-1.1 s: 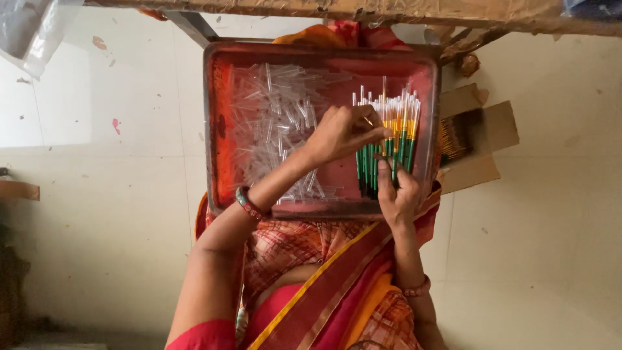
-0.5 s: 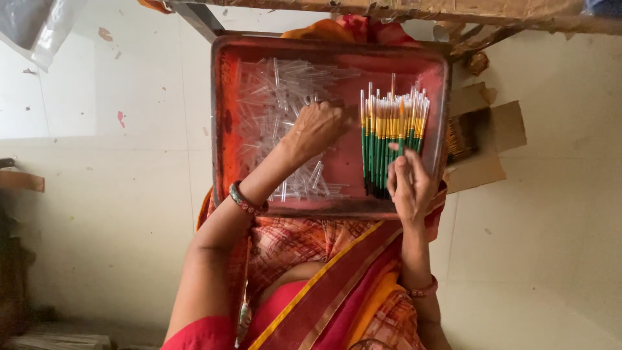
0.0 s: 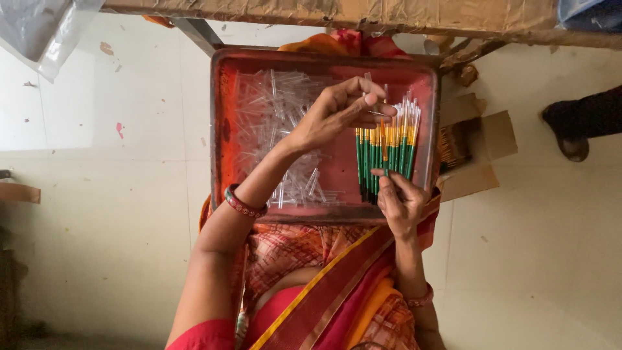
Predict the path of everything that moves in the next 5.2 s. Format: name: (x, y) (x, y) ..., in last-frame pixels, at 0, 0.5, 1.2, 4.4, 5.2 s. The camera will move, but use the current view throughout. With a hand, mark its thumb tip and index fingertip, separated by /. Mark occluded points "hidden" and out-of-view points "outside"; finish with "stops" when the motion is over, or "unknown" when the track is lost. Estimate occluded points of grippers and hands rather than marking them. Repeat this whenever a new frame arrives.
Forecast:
bundle of green paintbrushes: (387, 149) (387, 149) (371, 149) (361, 105) hidden
left hand: (369, 99)/(383, 99) (380, 122)/(378, 120) (361, 154)/(351, 146) (394, 100)/(396, 63) outside
right hand: (384, 178)/(375, 173) (379, 165)/(394, 149) (356, 164)/(403, 133) (390, 143)/(388, 140) unknown

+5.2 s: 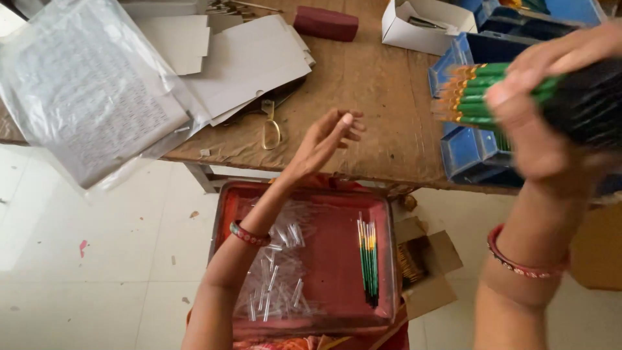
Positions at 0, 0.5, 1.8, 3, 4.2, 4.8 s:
bundle of green paintbrushes: (515, 97) (439, 122) (447, 124) (435, 125) (449, 125) (448, 125)
left hand: (348, 118)/(362, 115) (353, 121)/(353, 118) (354, 130)/(350, 126) (351, 132)/(347, 128) (360, 302)/(350, 305) (353, 299)/(348, 302)
right hand: (473, 102)/(504, 94) (428, 101)/(461, 79) (459, 100)/(491, 81) (428, 100)/(448, 94) (438, 100)/(457, 95) (439, 99)/(458, 93)

